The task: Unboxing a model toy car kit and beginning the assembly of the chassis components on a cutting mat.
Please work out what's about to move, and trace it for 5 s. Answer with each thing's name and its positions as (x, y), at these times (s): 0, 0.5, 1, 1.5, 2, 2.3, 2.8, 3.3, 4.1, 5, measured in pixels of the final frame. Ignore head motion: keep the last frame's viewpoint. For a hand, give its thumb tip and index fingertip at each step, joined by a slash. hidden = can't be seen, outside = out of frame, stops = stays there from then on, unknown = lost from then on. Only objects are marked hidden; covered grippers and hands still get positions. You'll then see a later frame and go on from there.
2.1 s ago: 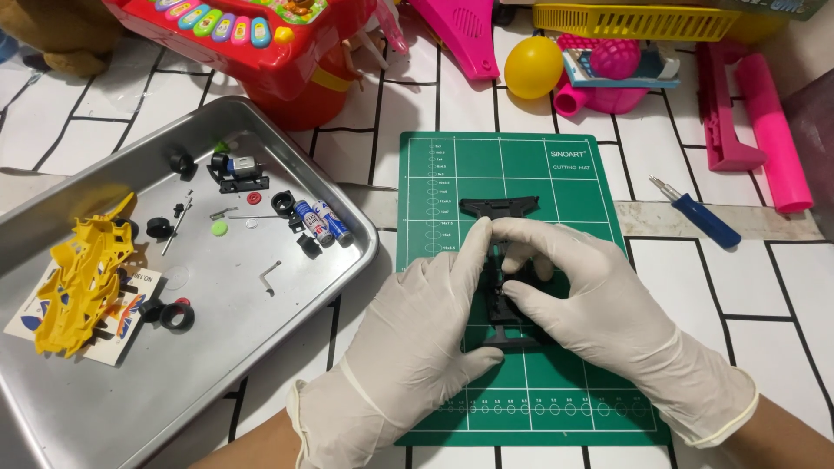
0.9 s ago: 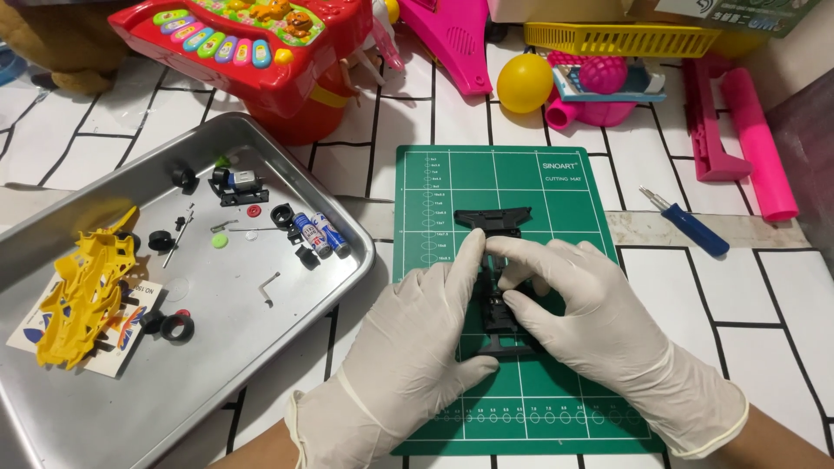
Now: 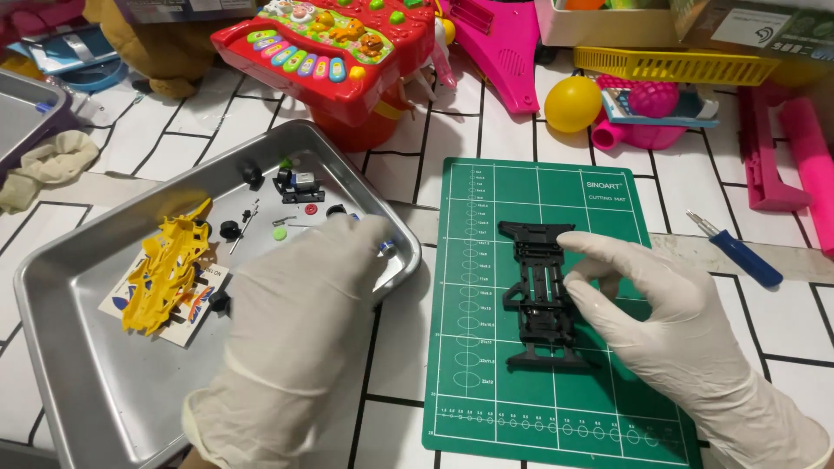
bent metal contact strip: hidden hidden hidden (520, 294) (539, 310) (538, 304) (556, 304) (556, 306) (553, 305) hidden
left hand: (392, 268)/(383, 255) (320, 286)/(311, 277) (320, 279)/(312, 258) (507, 304)/(523, 269) (539, 319)/(544, 268) (526, 297)/(526, 250) (534, 316)/(550, 306) (541, 319)/(549, 307) (553, 361)/(530, 251) (525, 375)/(523, 254)
right hand: (574, 283)/(564, 243) (578, 275)/(569, 242) (582, 275)/(573, 241) (544, 327)/(542, 278) (537, 321)/(547, 310) (547, 312)/(550, 299) (557, 312)/(563, 297) (579, 302)/(579, 276) (572, 311)/(566, 285) (562, 311)/(552, 287)

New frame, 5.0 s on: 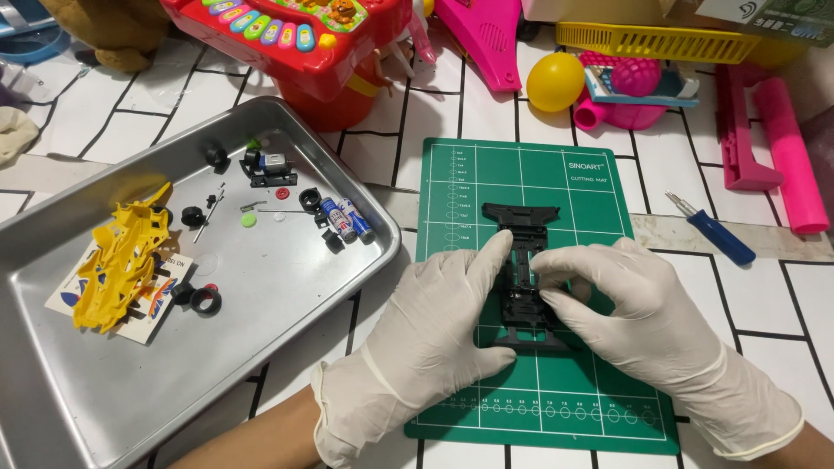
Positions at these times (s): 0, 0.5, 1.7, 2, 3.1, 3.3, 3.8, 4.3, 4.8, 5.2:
bent metal contact strip: hidden hidden (523, 294) (524, 293) hidden hidden (540, 304) (539, 300) stops
left hand: (510, 360)/(507, 237) (506, 358)/(505, 233) (508, 353)/(507, 236) (509, 355)/(505, 236) (512, 354)/(506, 233) (511, 351)/(507, 229) (527, 315)/(535, 287) (546, 300)/(538, 293) (547, 346)/(528, 252) (528, 362)/(524, 255)
right hand: (547, 295)/(538, 271) (549, 286)/(537, 269) (538, 306)/(521, 270) (533, 302)/(520, 266) (544, 299)/(510, 260) (556, 271)/(518, 242) (555, 280)/(541, 244) (566, 308)/(552, 262) (563, 304)/(550, 260) (556, 299)/(538, 259)

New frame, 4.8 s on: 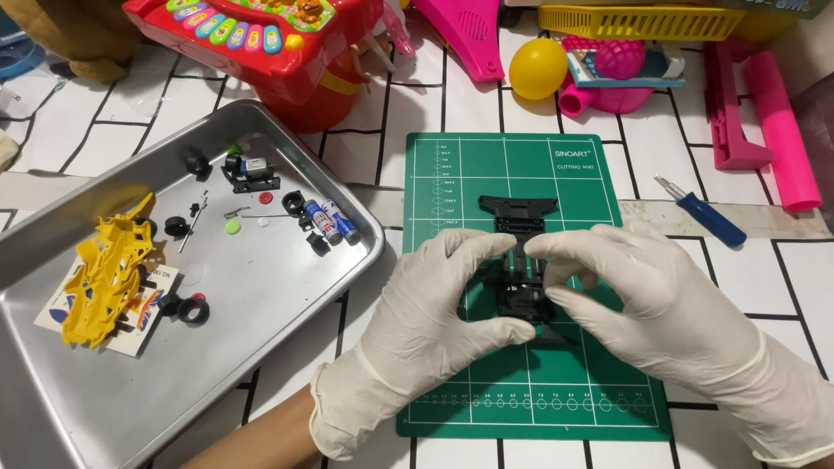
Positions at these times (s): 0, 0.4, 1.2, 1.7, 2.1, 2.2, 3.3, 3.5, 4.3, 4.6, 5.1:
left hand: (534, 338)/(513, 243) (519, 353)/(511, 246) (515, 347)/(508, 244) (517, 347)/(501, 239) (518, 347)/(501, 240) (518, 347)/(501, 239) stops
right hand: (552, 294)/(535, 250) (545, 289)/(524, 249) (544, 264)/(518, 252) (546, 274)/(499, 252) (549, 288)/(507, 256) (546, 286)/(507, 259) (562, 275)/(518, 237) (564, 274)/(521, 236) (569, 292)/(516, 253) (556, 300)/(502, 267) (564, 296)/(512, 272)

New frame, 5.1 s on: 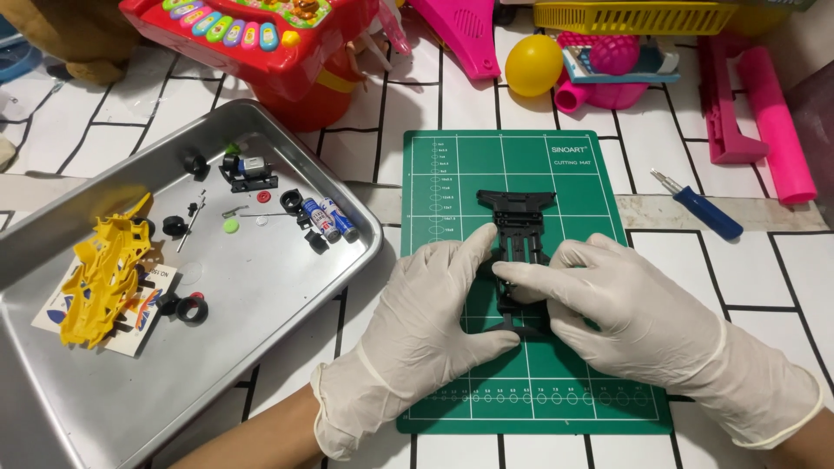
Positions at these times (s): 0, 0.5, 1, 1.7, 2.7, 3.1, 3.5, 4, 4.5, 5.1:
right hand: (557, 292)/(504, 269) (550, 290)/(499, 264) (544, 289)/(499, 269) (551, 281)/(502, 269) (548, 287)/(496, 274) (543, 292)/(494, 282) (544, 291)/(493, 279) (560, 279)/(508, 265) (545, 280)/(496, 270) (542, 286)/(496, 272)

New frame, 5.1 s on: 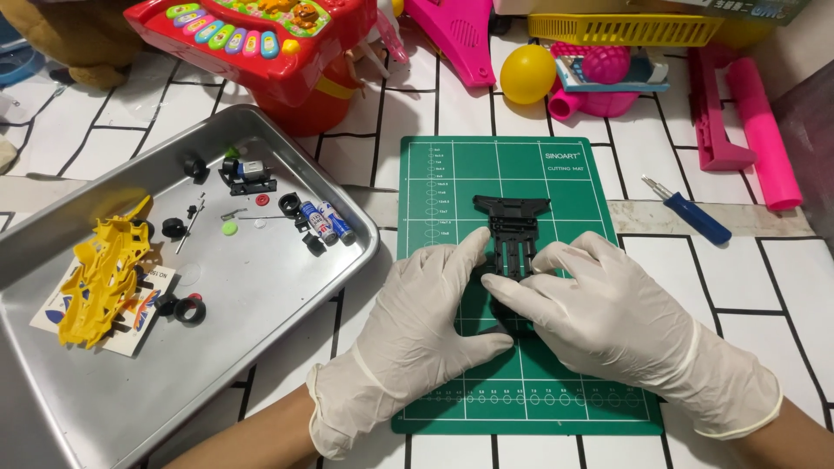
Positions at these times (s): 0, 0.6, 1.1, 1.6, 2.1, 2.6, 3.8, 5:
right hand: (536, 288)/(490, 275) (532, 294)/(486, 279) (529, 299)/(483, 282) (567, 268)/(512, 249) (563, 271)/(505, 253) (550, 282)/(492, 257) (564, 273)/(510, 250) (568, 269)/(519, 245)

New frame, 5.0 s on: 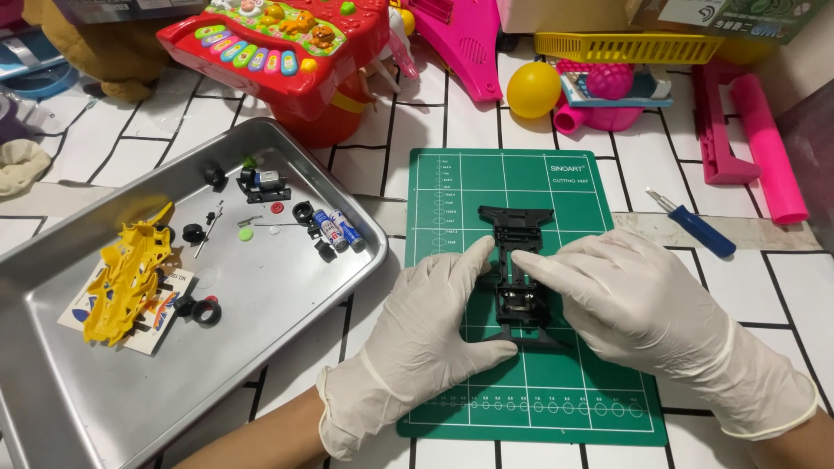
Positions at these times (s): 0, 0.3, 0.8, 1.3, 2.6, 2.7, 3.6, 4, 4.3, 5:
left hand: (512, 354)/(490, 242) (513, 355)/(491, 241) (440, 318)/(438, 236) (232, 224)/(233, 194) (502, 212)/(557, 151) (505, 210)/(559, 151) (536, 341)/(496, 234) (530, 359)/(499, 232) (534, 358)/(500, 232) (552, 320)/(520, 226)
right hand: (571, 278)/(521, 254) (571, 278)/(523, 253) (586, 267)/(536, 244) (587, 264)/(537, 244) (562, 243)/(569, 176) (562, 235)/(560, 174) (532, 231)/(526, 223) (529, 235)/(523, 227) (529, 237)/(521, 230) (538, 240)/(522, 231)

